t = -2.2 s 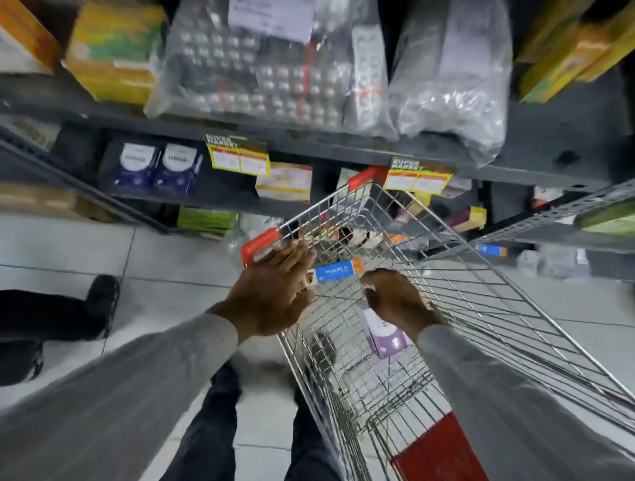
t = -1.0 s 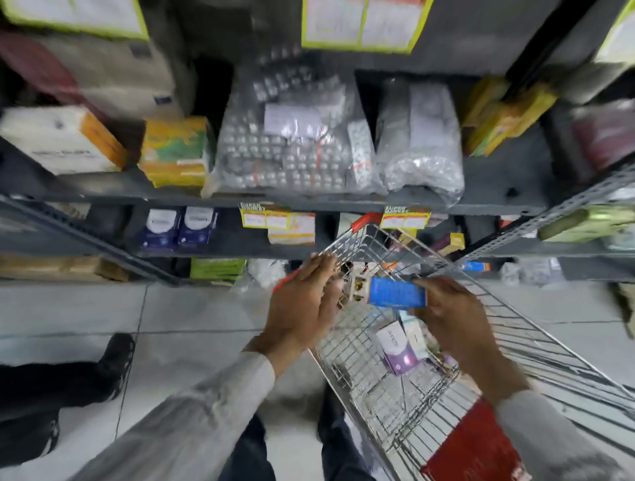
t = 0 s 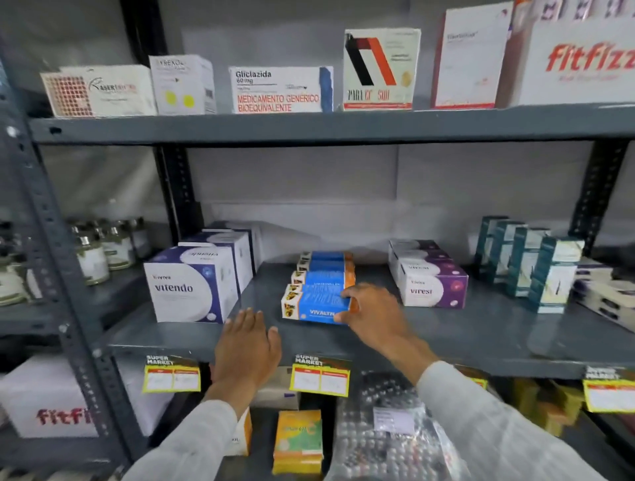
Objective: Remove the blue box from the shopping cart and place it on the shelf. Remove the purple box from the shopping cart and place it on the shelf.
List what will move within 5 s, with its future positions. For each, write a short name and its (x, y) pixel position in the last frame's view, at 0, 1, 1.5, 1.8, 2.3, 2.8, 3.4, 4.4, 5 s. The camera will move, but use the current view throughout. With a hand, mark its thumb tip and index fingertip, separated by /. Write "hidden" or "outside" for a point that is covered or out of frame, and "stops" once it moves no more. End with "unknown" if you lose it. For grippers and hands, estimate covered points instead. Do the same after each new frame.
purple and white Viresi box: outside outside outside outside outside outside (545, 415) (445, 312) (446, 313)
left hand: (270, 325)/(256, 313) (338, 391)/(328, 355) outside outside outside outside (405, 364)/(392, 328) (404, 344)/(391, 324) outside
right hand: (335, 315)/(341, 293) (439, 402)/(431, 388) outside outside outside outside (566, 468)/(579, 394) (461, 319)/(469, 286) outside

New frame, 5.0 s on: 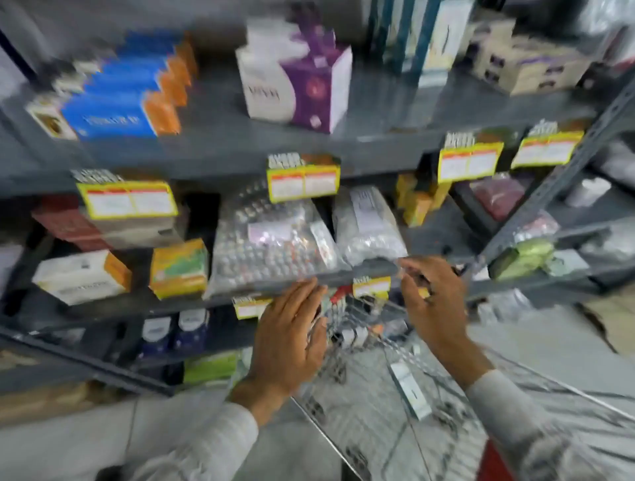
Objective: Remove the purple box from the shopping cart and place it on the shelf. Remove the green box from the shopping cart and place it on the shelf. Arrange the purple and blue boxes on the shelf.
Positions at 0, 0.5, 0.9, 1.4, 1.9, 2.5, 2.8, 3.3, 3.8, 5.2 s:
teal green and white box: (410, 390) (410, 390) (406, 384) (386, 365) (438, 221) (456, 16) (454, 27) (482, 25) (478, 26) (475, 28)
left hand: (323, 317)/(324, 286) (344, 389)/(333, 370) (343, 394)/(332, 371) (347, 389)/(337, 359) (323, 221)/(322, 178) (253, 126)/(247, 125) (254, 127)/(247, 125) (254, 127)/(246, 123) (256, 131)/(246, 127) (242, 129)/(230, 123)
right hand: (407, 274)/(402, 264) (416, 397)/(415, 385) (409, 409)/(416, 390) (396, 388)/(400, 381) (434, 271)/(461, 225) (425, 57)/(468, 46) (411, 88)/(460, 56) (439, 84)/(486, 71) (436, 86)/(480, 75) (322, 77)/(326, 50)

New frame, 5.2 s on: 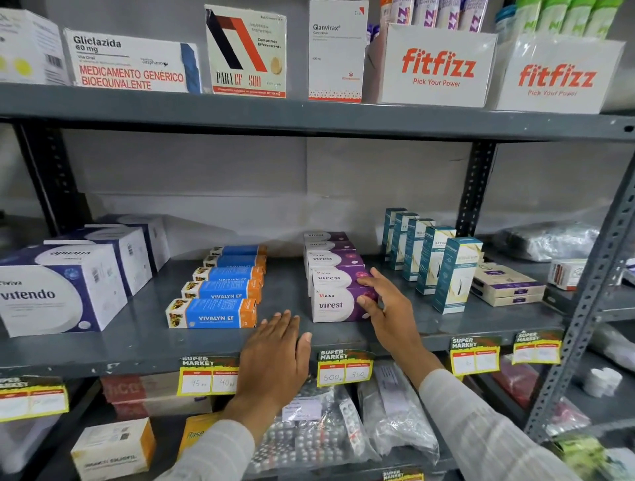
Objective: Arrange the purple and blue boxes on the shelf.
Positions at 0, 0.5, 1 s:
left hand: (306, 333)/(293, 322) (304, 328)/(296, 308) (135, 339)/(141, 326)
right hand: (360, 299)/(362, 281) (359, 292)/(364, 274) (235, 309)/(240, 293)

